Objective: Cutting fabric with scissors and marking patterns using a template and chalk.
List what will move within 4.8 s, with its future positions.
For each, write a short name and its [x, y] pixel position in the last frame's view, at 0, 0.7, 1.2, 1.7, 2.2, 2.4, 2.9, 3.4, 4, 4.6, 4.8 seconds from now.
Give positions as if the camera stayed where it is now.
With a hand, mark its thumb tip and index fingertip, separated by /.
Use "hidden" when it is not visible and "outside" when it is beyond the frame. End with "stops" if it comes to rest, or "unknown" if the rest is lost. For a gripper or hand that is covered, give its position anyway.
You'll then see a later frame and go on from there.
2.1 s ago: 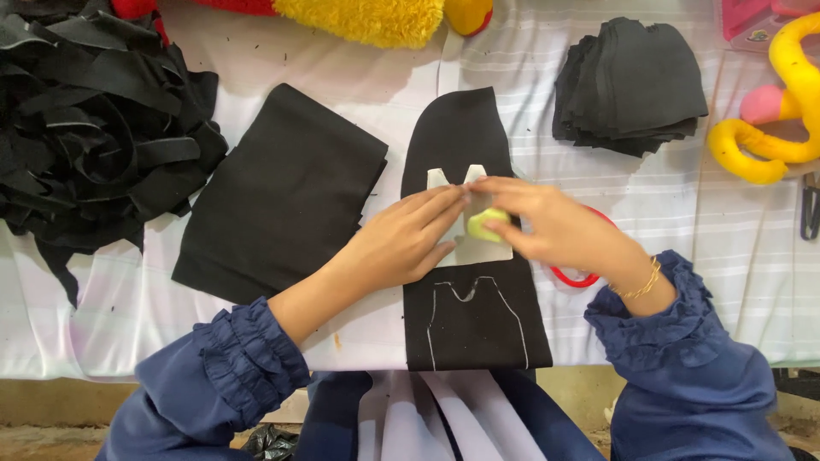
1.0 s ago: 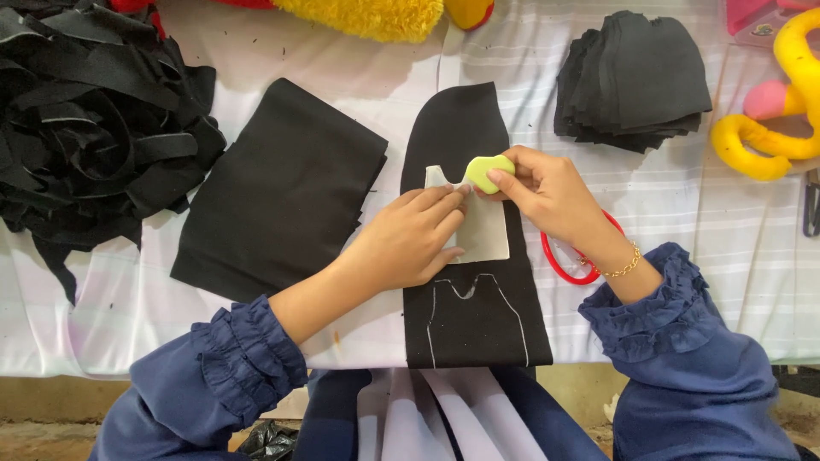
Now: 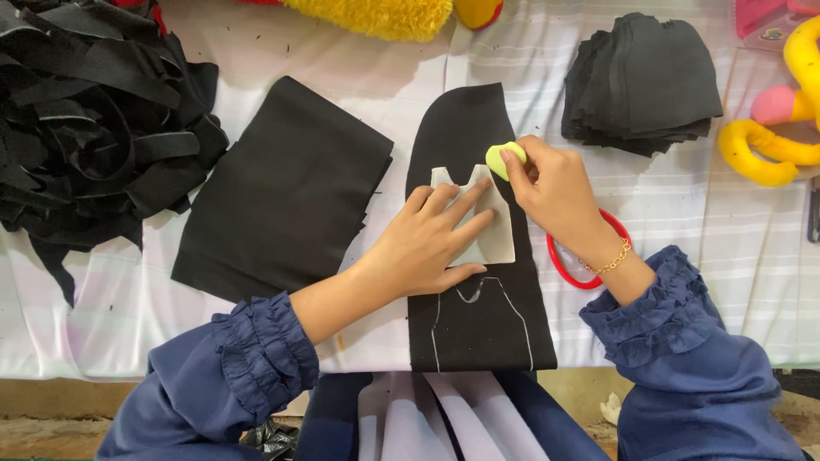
yellow-green tailor's chalk: [505, 160] [522, 198] [526, 198] [526, 230] [533, 230] [522, 209] [502, 162] [481, 155] [491, 155] [472, 180] [470, 174]
right hand: [507, 152]/[510, 163] [524, 195]/[523, 197] [526, 192]/[529, 203] [526, 228]/[536, 244] [536, 221]/[551, 245] [531, 202]/[526, 217] [501, 166]/[497, 153] [483, 156]/[476, 145] [494, 156]/[489, 147] [495, 173]/[480, 176] [492, 169]/[481, 169]

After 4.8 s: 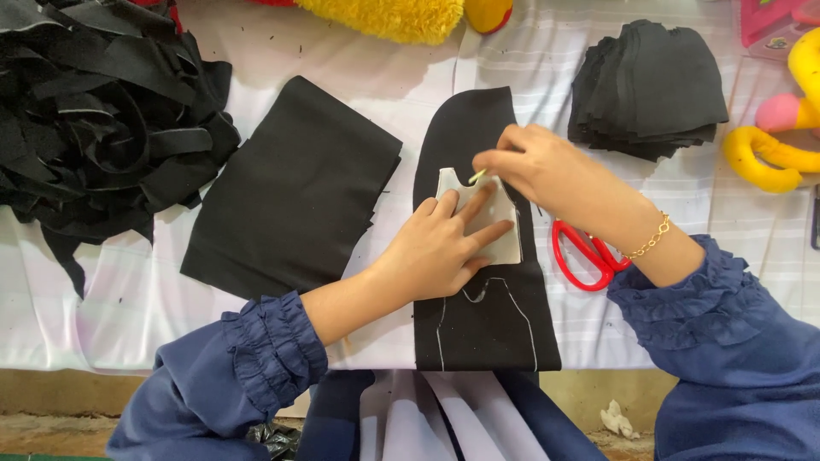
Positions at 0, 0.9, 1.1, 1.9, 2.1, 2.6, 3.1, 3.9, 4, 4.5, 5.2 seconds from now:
yellow-green tailor's chalk: [478, 175] [483, 162] [487, 162] [467, 159] [465, 159] [465, 174] [467, 154] [439, 162] [444, 161] [435, 170] [429, 209]
left hand: [486, 260]/[508, 222] [491, 258]/[509, 220] [476, 244]/[506, 221] [480, 256]/[454, 204] [480, 256]/[455, 206] [477, 254]/[455, 207] [476, 253]/[456, 207] [476, 251]/[457, 204] [476, 251]/[457, 204] [473, 246]/[478, 204] [473, 250]/[454, 233]
right hand: [500, 171]/[488, 171] [488, 166]/[479, 158] [490, 166]/[483, 156] [469, 156]/[466, 154] [466, 160]/[464, 157] [478, 178]/[465, 163] [478, 158]/[474, 146] [450, 168]/[446, 152] [454, 166]/[451, 152] [463, 164]/[452, 164] [467, 199]/[442, 200]

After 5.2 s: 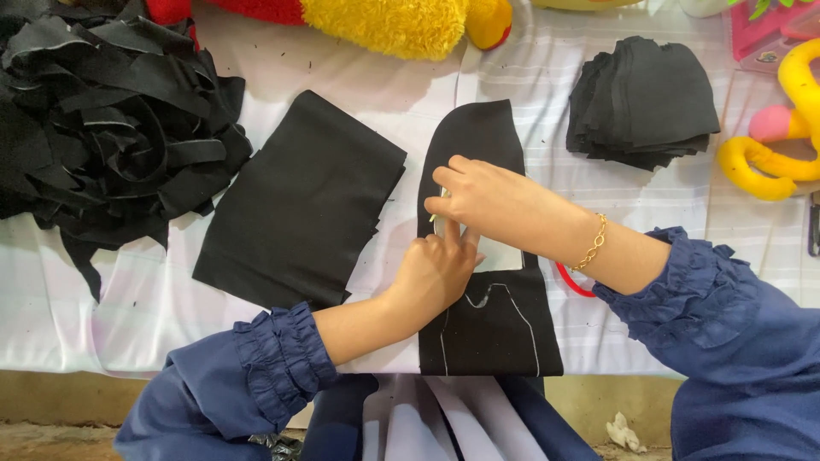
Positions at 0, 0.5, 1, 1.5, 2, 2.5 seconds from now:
yellow-green tailor's chalk: [433, 216] [491, 199] [470, 266] [445, 275] [473, 274] [521, 270]
left hand: [476, 257]/[457, 240] [478, 253]/[478, 215] [455, 250]/[477, 216] stops
right hand: [470, 207]/[446, 208] [490, 201]/[492, 202] [483, 273]/[490, 272] [459, 285]/[457, 277] [509, 280]/[499, 277] [555, 276]/[545, 274]

